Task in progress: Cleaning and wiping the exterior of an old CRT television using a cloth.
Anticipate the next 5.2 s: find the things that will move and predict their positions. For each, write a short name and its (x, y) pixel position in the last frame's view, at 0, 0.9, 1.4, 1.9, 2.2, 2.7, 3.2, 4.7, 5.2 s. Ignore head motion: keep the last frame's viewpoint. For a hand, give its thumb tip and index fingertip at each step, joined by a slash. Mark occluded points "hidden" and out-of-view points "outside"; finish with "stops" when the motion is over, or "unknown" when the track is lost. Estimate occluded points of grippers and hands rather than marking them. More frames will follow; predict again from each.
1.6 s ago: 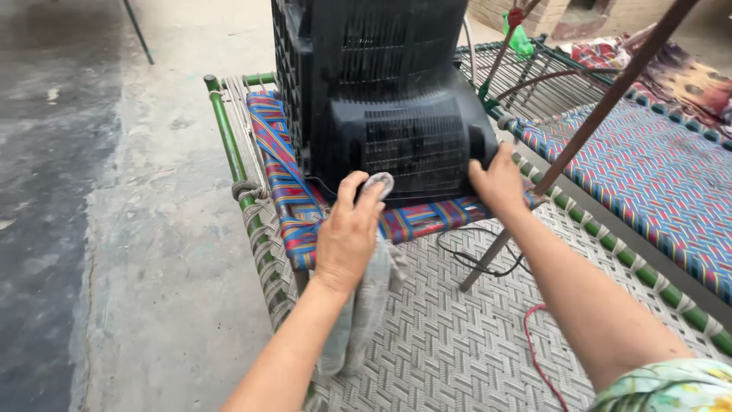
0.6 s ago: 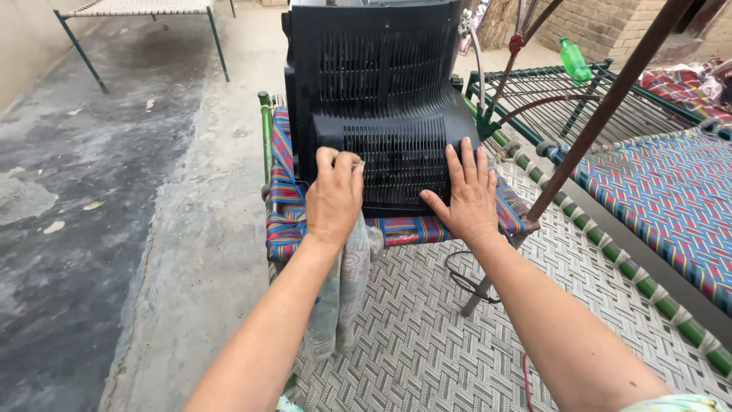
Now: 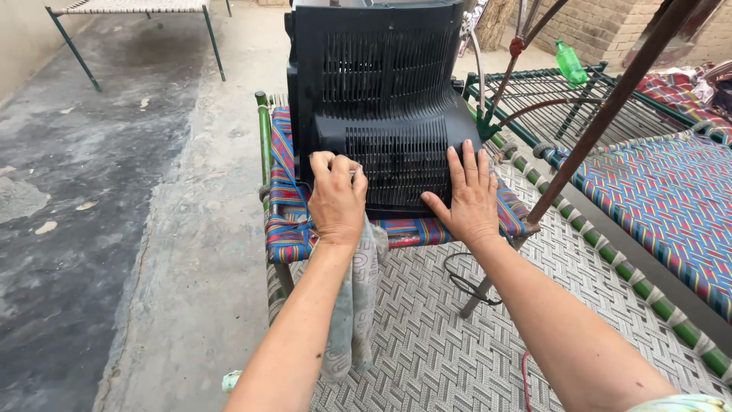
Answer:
left hand: (361, 170)/(352, 168) (355, 161)/(346, 162) (356, 158)/(348, 158) (357, 173)/(351, 164) (358, 172)/(348, 167) (359, 164)/(350, 165) (360, 163)/(351, 164) (355, 185)/(349, 185) (353, 165)/(346, 166)

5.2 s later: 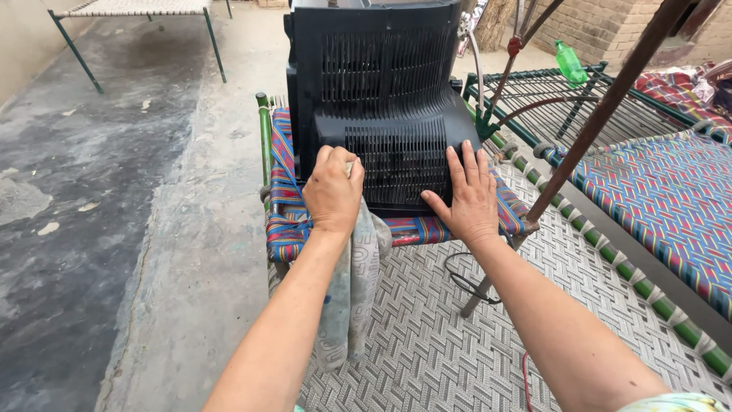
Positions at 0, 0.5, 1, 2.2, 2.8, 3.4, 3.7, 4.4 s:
left hand: (359, 162)/(352, 163) (358, 161)/(352, 161) (358, 161)/(351, 161) (360, 169)/(352, 169) (356, 162)/(348, 163) (351, 164)/(343, 165) (341, 167)/(333, 169) (365, 183)/(364, 180)
right hand: (424, 195)/(453, 149) (425, 195)/(453, 149) (424, 194)/(453, 148) (425, 194)/(454, 148) (426, 194)/(454, 148) (428, 193)/(456, 147) (428, 194)/(456, 149) (377, 187)/(373, 172)

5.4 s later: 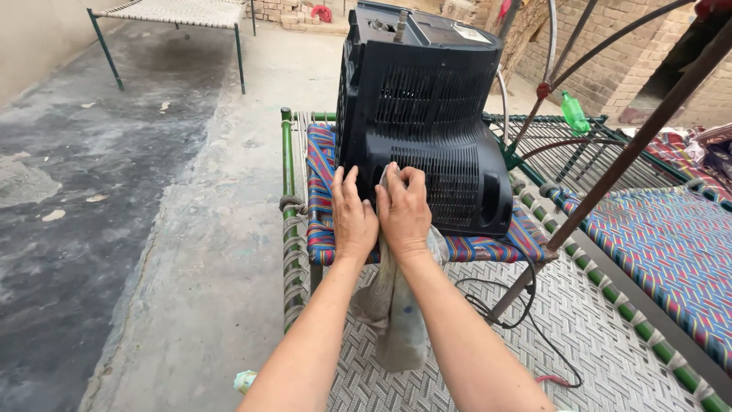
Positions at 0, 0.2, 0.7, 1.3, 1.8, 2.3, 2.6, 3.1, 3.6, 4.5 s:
grey cleaning cloth: (395, 288) (389, 291) (389, 300) (392, 289) (408, 284) (413, 292) (407, 295) (407, 292) (405, 292) (401, 285)
left hand: (367, 201)/(352, 168) (364, 205)/(353, 168) (362, 210)/(354, 170) stops
right hand: (381, 187)/(391, 163) (386, 189)/(390, 165) (389, 203)/(389, 183) (401, 192)/(394, 160) (408, 196)/(394, 169) (404, 197)/(395, 168) (401, 207)/(395, 178) (402, 193)/(396, 163) (398, 199)/(393, 171) (399, 203)/(393, 172)

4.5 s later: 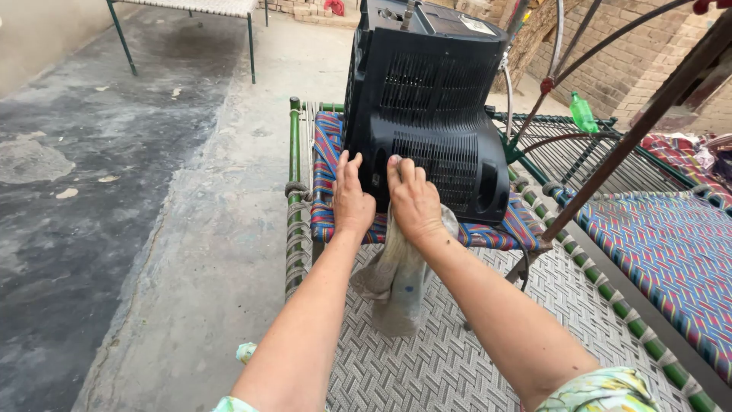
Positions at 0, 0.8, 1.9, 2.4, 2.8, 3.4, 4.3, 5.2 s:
grey cleaning cloth: (398, 263) (394, 279) (391, 265) (390, 267) (388, 268) stops
right hand: (399, 185)/(395, 155) (395, 218)/(384, 198) (410, 176)/(411, 171) (409, 175)/(411, 171) (402, 176)/(408, 179) (406, 174)/(409, 180) (405, 168)/(410, 174) (401, 175)/(405, 179)

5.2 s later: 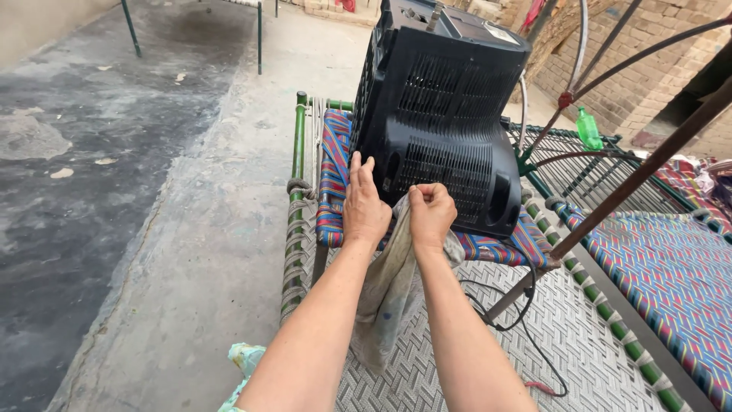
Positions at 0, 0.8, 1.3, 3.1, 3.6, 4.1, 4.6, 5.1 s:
grey cleaning cloth: (391, 282) (392, 274) (388, 281) (381, 223) (398, 196) (388, 212) (379, 192) (379, 189)
left hand: (374, 198)/(368, 158) (373, 199)/(368, 158) (374, 199)/(368, 159) (445, 101)/(447, 92) (486, 95)/(482, 92) (459, 165)/(464, 153) (469, 170)/(479, 143) (490, 178)/(501, 157)
right hand: (414, 187)/(418, 190) (414, 173)/(419, 177) (409, 184)/(416, 187) (493, 198)/(527, 184) (497, 199)/(529, 188) (497, 202)/(534, 188) stops

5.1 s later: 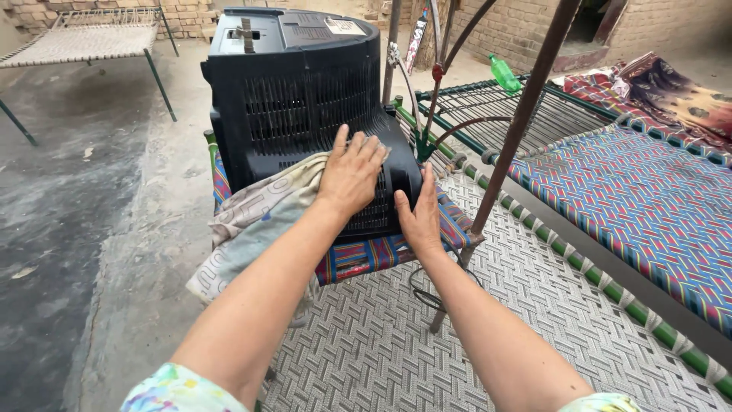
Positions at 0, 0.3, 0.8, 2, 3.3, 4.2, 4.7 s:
grey cleaning cloth: (265, 217) (257, 228) (260, 217) (262, 230) (263, 243) stops
left hand: (376, 168)/(381, 144) (330, 185)/(344, 160) (348, 162)/(350, 144) (341, 178)/(347, 157) (320, 188)/(329, 166) (318, 181)/(321, 160) (313, 174)/(316, 155)

